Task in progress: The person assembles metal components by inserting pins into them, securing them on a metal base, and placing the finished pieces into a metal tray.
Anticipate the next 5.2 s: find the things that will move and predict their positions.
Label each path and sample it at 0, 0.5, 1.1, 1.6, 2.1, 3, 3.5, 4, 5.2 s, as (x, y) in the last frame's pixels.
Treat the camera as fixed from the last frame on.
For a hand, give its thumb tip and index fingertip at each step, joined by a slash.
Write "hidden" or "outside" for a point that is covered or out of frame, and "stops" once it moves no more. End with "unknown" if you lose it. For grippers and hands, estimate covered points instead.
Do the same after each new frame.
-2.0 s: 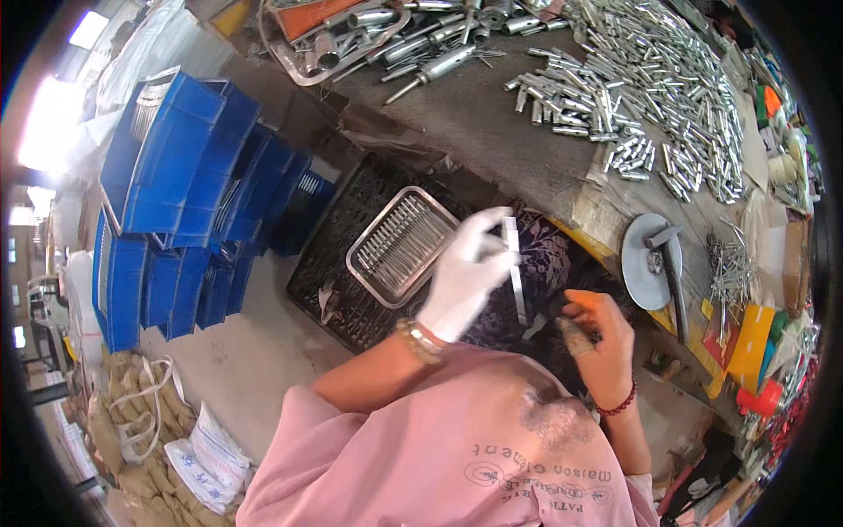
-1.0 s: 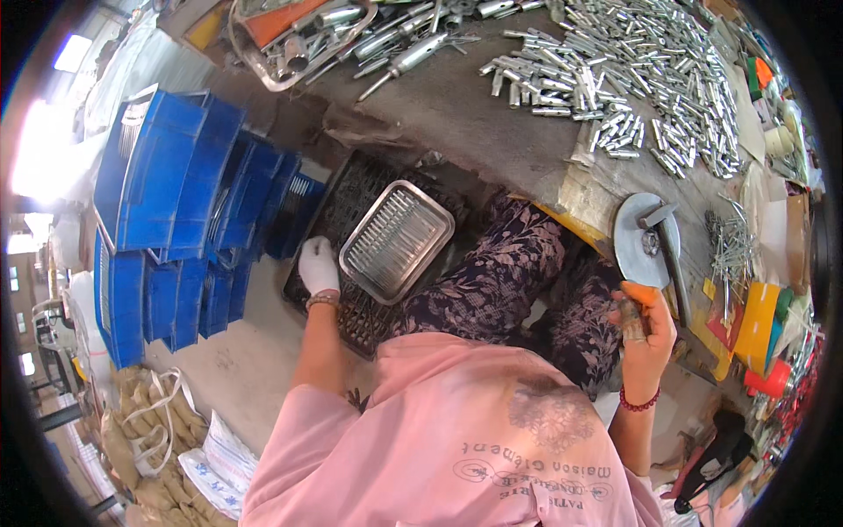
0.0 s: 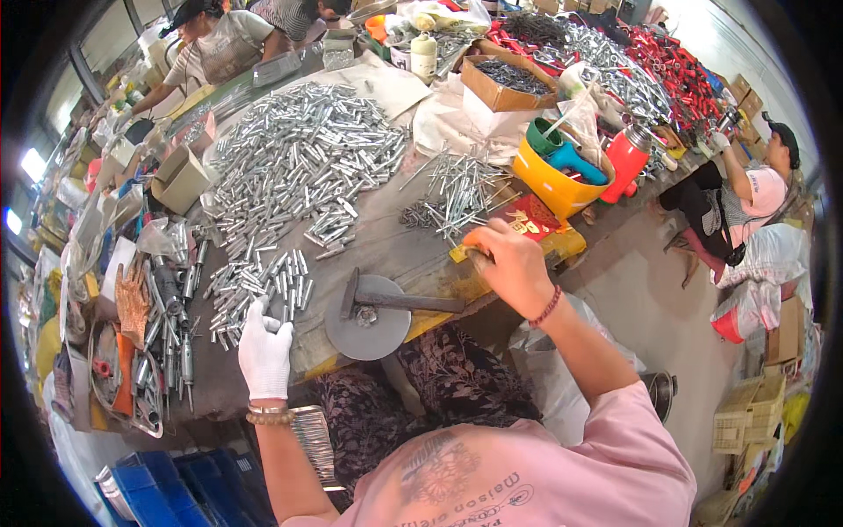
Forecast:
thin metal rod: hidden hidden (378, 336) (375, 338) hidden hidden hidden hidden (392, 328)
left hand: (286, 328)/(265, 301) (348, 346)/(347, 327) (362, 351)/(356, 340) (361, 351)/(354, 339) (362, 349)/(356, 338) (358, 349)/(354, 340) (362, 348)/(358, 344) (364, 353)/(358, 338) (361, 352)/(356, 335)
right hand: (476, 258)/(471, 245) (469, 237)/(458, 232) (402, 334)/(394, 332) (397, 337)/(384, 333) (390, 341)/(389, 337) (430, 222)/(427, 220) (398, 281)/(399, 264) (390, 347)/(379, 333) (426, 315)/(392, 287)

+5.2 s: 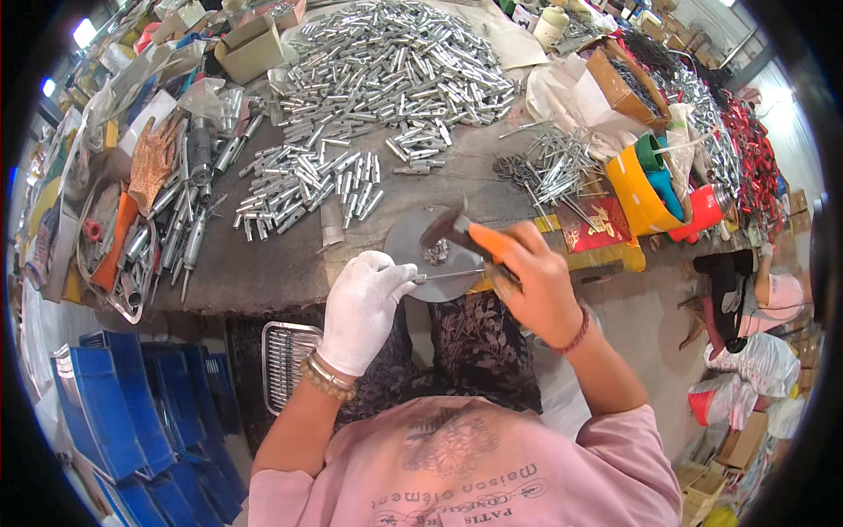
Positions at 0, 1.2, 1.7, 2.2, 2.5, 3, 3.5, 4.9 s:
dark-handled hammer: (472, 242) (454, 235) stops
silver metal sleeve: (411, 279) (421, 280) (376, 295) (292, 413) hidden hidden hidden hidden
thin metal rod: (452, 274) (440, 315) (402, 345) hidden hidden hidden hidden hidden
left hand: (406, 288)/(411, 269) (398, 312)/(389, 276) (383, 317)/(354, 281) (292, 411)/(281, 410) (291, 404)/(281, 405) (230, 395)/(235, 394) (350, 219)/(340, 191) (420, 253)/(413, 252)
right hand: (494, 273)/(476, 231) (451, 343)/(444, 325) (444, 342)/(426, 314) (492, 268)/(475, 252) (495, 268)/(479, 254) (479, 274)/(467, 262) (452, 294)/(443, 277) (476, 262)/(470, 252)

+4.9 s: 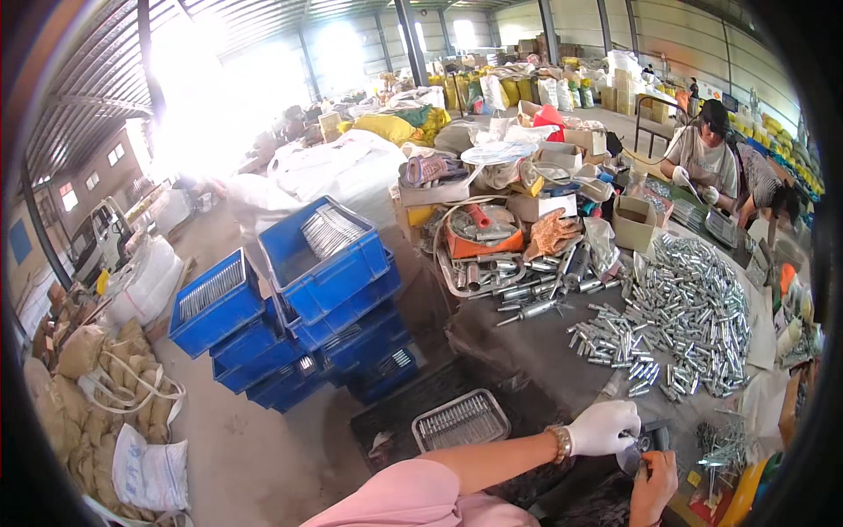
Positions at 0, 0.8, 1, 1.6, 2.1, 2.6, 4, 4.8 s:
silver metal sleeve: hidden (620, 413) (617, 414) (624, 410) (623, 436) (622, 441) hidden (616, 436)
thin metal rod: hidden (651, 427) (649, 427) (655, 426) (656, 444) (653, 444) (627, 437) (627, 451)
left hand: (629, 437)/(627, 433) (625, 406)/(618, 409) (622, 406)/(616, 411) (627, 403)/(622, 407) (624, 441)/(626, 432) (620, 445)/(625, 438) (611, 431)/(615, 426) (606, 441)/(618, 430)
right hand: (642, 469)/(646, 460) (648, 444)/(653, 435) (646, 441)/(652, 435) (650, 442)/(657, 435) (649, 462)/(659, 451) (646, 463)/(655, 452) (624, 451)/(632, 439) (632, 467)/(636, 458)

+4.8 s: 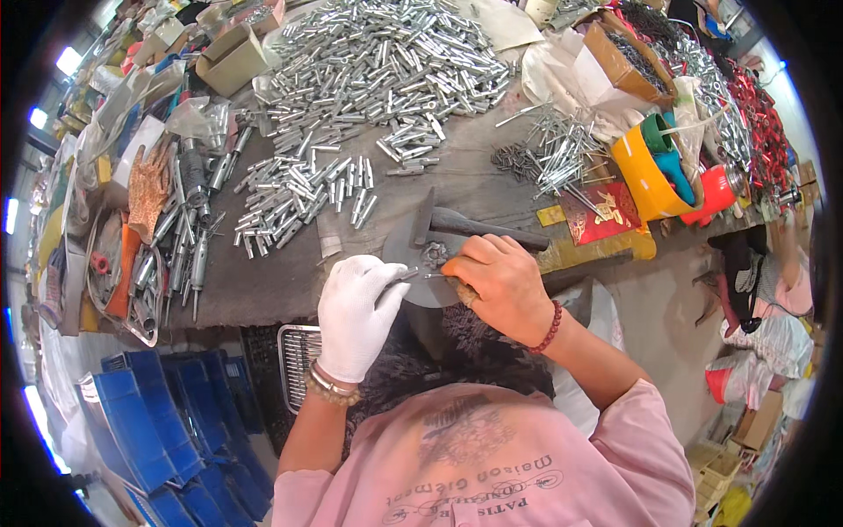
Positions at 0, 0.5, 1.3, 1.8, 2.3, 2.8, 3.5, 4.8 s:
left hand: (399, 289)/(397, 270) (403, 285)/(404, 272) (406, 295)/(404, 281) (407, 292)/(405, 280) (410, 295)/(409, 285) (408, 287)/(407, 278) (416, 291)/(409, 283) (412, 286)/(408, 274)
right hand: (462, 280)/(453, 273) (459, 280)/(450, 273) (468, 260)/(458, 249) (521, 174)/(518, 167) (544, 173)/(537, 160) (522, 178)/(521, 171) (425, 289)/(418, 273) (438, 286)/(404, 261)

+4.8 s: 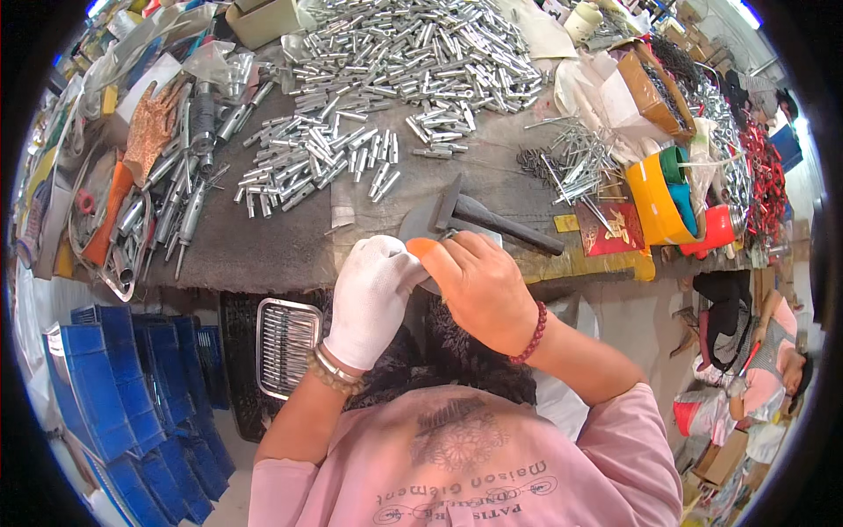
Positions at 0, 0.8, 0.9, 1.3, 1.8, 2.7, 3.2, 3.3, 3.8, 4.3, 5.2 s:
dark-handled hammer: (489, 220) (476, 265) (478, 242) (475, 232) stops
silver metal sleeve: hidden (422, 268) (424, 269) (425, 276) (415, 284) hidden hidden hidden hidden hidden hidden
thin metal rod: hidden hidden (459, 266) (452, 289) (432, 321) hidden hidden hidden hidden hidden hidden
silver metal sleeve: hidden hidden hidden hidden hidden hidden hidden hidden hidden (379, 186) (422, 268)
thin metal rod: hidden hidden hidden hidden hidden hidden hidden hidden hidden (559, 199) (451, 269)
left hand: (419, 274)/(418, 261) (416, 279)/(422, 259) (415, 279)/(419, 261) (416, 281)/(421, 259) (412, 301)/(384, 260) (289, 314)/(280, 311) (262, 310)/(260, 309) (226, 336)/(221, 335) (374, 198)/(366, 188) (379, 199)/(371, 192) (415, 278)/(414, 263)
right hand: (448, 277)/(419, 246) (501, 296)/(475, 261) (502, 281)/(480, 236) (476, 312)/(482, 292) (444, 356)/(441, 334) (489, 277)/(474, 254) (493, 277)/(478, 254) (473, 282)/(455, 261) (465, 316)/(450, 291) (564, 207)/(571, 196) (479, 283)/(476, 270)

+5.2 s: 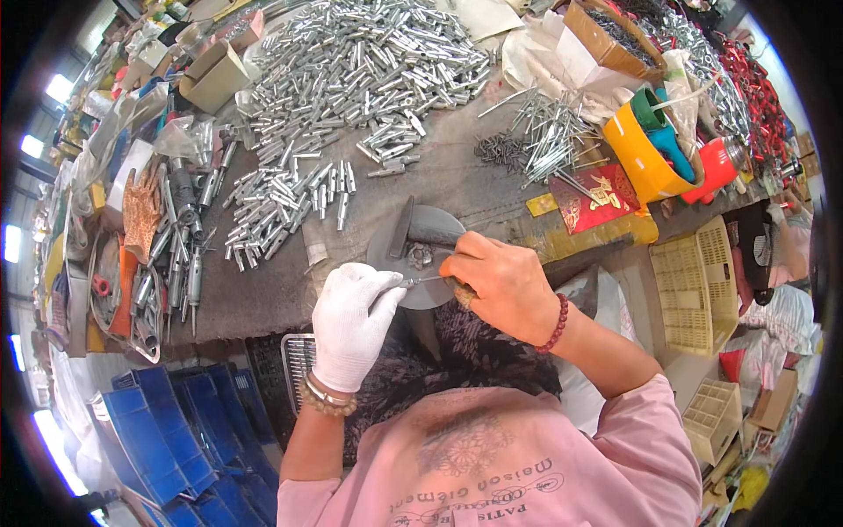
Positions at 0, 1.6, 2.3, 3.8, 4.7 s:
dark-handled hammer: (431, 235) (431, 235) (431, 235) (448, 253) (450, 238)
silver metal sleeve: (400, 283) (404, 286) (403, 286) (406, 287) (392, 301)
thin metal rod: (428, 278) (446, 276) (418, 286) (442, 278) (419, 333)
left hand: (396, 294)/(391, 280) (403, 294)/(398, 284) (405, 295)/(400, 281) (398, 296)/(398, 280) (402, 317)/(368, 283)
right hand: (461, 285)/(452, 274) (496, 172)/(491, 156) (430, 280)/(397, 247) (486, 275)/(453, 242) (440, 365)/(432, 343)

